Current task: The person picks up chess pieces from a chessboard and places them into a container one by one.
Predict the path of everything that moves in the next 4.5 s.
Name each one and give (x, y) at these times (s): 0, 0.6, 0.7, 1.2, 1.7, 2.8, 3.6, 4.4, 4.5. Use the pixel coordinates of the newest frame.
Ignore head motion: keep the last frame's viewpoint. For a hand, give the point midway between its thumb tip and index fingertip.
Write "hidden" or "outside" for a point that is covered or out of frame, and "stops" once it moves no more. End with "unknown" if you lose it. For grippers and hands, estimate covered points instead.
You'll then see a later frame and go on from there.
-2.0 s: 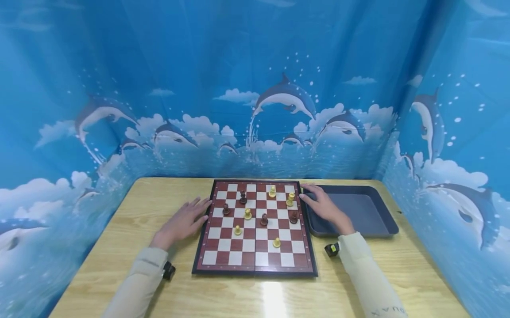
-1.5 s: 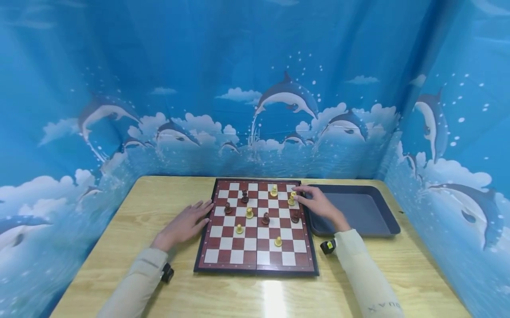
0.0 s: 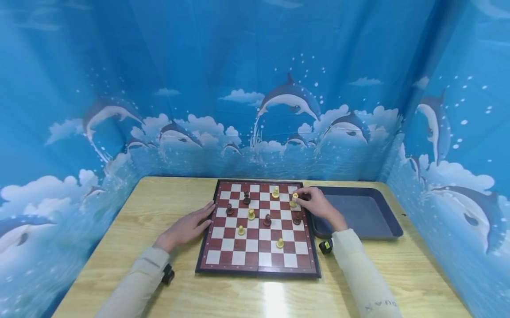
tall cream chess piece: (294, 201) (294, 201) (294, 202) (297, 195) (302, 193) (312, 191) (319, 190) (326, 191) (327, 192)
right hand: (293, 198) (293, 198) (293, 199) (296, 193) (301, 190) (309, 188) (317, 186) (325, 187) (326, 187)

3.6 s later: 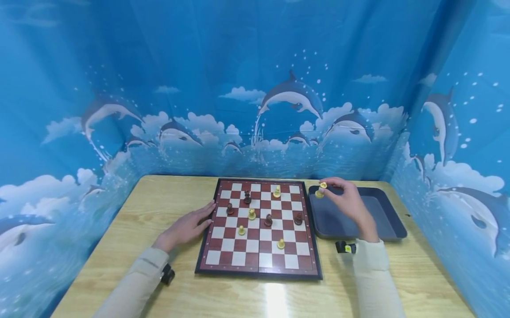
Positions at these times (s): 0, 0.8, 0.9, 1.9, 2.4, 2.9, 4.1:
tall cream chess piece: (321, 190) (329, 191) (330, 191) (334, 197) (335, 201) (335, 202) (342, 203)
right hand: (319, 186) (327, 187) (329, 187) (332, 195) (334, 199) (334, 200) (344, 196)

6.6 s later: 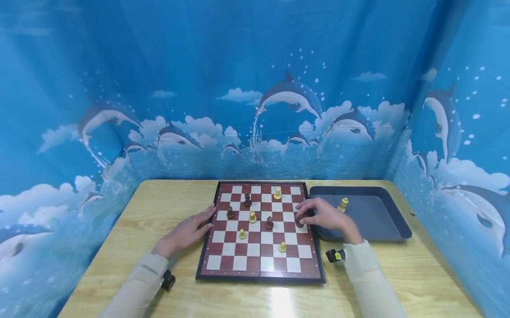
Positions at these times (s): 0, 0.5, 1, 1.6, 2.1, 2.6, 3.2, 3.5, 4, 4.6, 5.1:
dark brown chess pawn: (300, 221) (298, 214) (301, 210) (305, 201) (310, 200) (319, 198) (329, 196) (333, 196) (339, 195) (346, 196) (353, 197)
right hand: (298, 220) (298, 208) (300, 204) (304, 197) (307, 195) (318, 192) (327, 191) (331, 189) (338, 189) (345, 189) (354, 190)

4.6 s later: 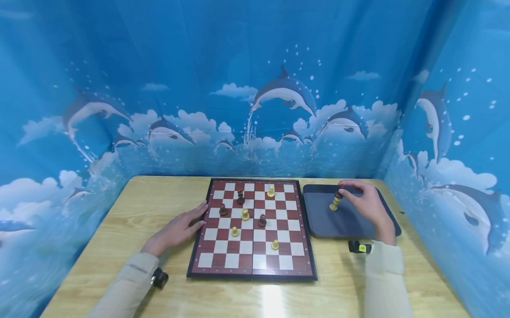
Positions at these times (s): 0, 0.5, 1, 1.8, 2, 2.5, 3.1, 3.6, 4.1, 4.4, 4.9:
dark brown chess pawn: (339, 194) (346, 195) (352, 196) (352, 202) stops
right hand: (338, 188) (347, 188) (353, 188) (354, 197) (353, 199) (354, 201) (356, 193) (347, 189) (329, 189) (321, 192) (299, 207)

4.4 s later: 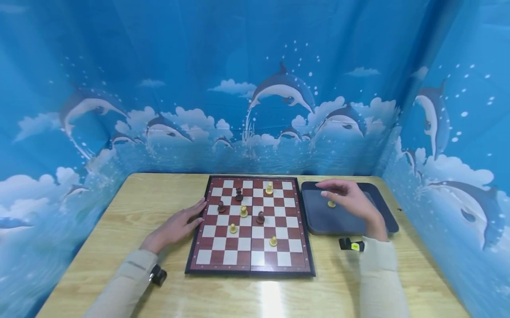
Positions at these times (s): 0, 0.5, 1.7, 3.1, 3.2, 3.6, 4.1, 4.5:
cream chess pawn: (273, 241) (273, 241) (273, 240) (276, 226) (278, 221) (286, 210) (300, 201) (310, 197)
right hand: (319, 189) (298, 204) (270, 237) (274, 223) (276, 218) (284, 205) (300, 198) (310, 194)

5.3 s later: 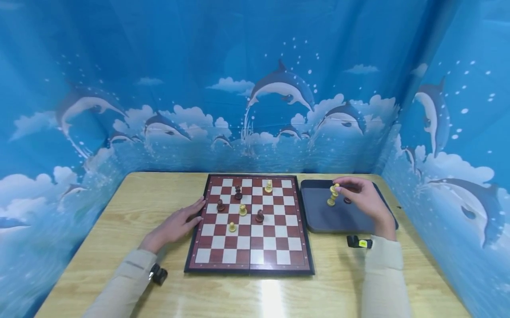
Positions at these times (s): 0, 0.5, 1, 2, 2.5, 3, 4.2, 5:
cream chess pawn: (334, 188) (340, 190) (348, 193) (352, 203) (354, 205) hidden (356, 199) (356, 199)
right hand: (333, 186) (339, 187) (348, 190) (352, 202) (353, 202) (351, 195) (290, 199) (262, 214)

